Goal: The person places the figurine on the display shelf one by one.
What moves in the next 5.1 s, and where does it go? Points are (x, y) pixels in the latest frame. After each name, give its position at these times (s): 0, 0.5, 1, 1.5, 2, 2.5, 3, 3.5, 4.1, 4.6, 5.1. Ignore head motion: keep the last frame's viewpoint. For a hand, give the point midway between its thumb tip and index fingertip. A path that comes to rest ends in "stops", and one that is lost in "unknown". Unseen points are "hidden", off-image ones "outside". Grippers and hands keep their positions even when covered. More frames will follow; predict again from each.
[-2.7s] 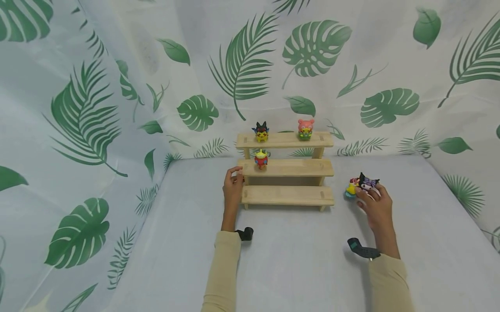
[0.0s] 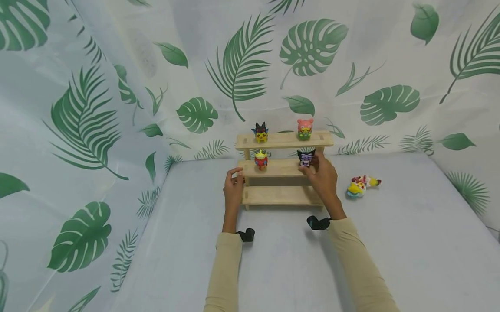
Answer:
right hand: (313, 161) (313, 160) (313, 161) (313, 161) (313, 161) (313, 161) (313, 161) (318, 164) (347, 169) (378, 185) (371, 184)

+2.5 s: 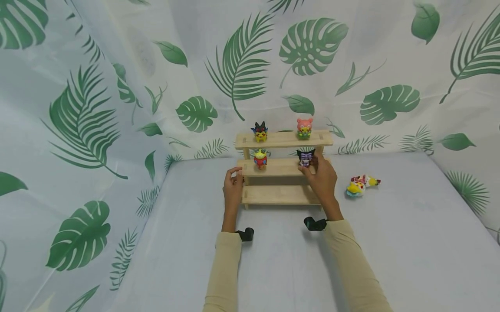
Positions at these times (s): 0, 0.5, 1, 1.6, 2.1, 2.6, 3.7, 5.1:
white-hooded yellow Pikachu figurine: (355, 189) (355, 189) (355, 189) (354, 190) (353, 190) (353, 189) (361, 183) (307, 187)
right hand: (312, 161) (312, 161) (317, 163) (346, 168) (377, 185) (370, 184) (373, 183) (312, 188)

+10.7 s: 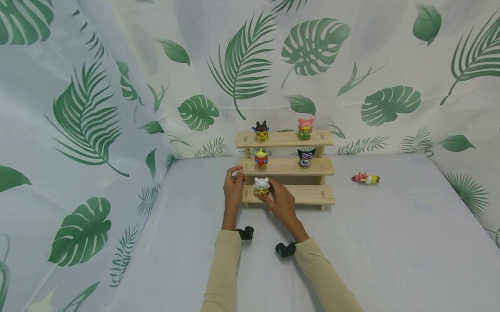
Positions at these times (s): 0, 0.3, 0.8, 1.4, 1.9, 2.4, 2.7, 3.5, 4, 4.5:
pink, white and yellow bear figurine: (366, 179) (366, 179) (366, 179) (366, 179) (366, 179) (366, 179) (366, 179) (363, 180) (357, 184) (351, 188)

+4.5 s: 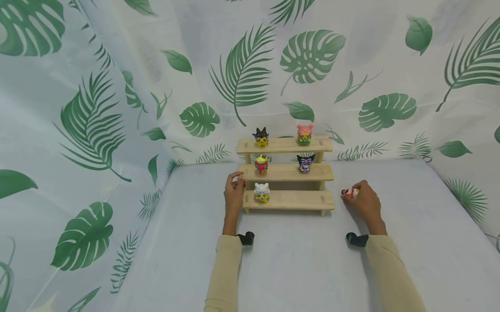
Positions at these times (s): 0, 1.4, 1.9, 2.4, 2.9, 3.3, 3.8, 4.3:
pink, white and yellow bear figurine: (350, 193) (342, 194) (330, 190) (319, 189) (308, 192) stops
right hand: (357, 192) (347, 191) (334, 192) (323, 192) (313, 193) stops

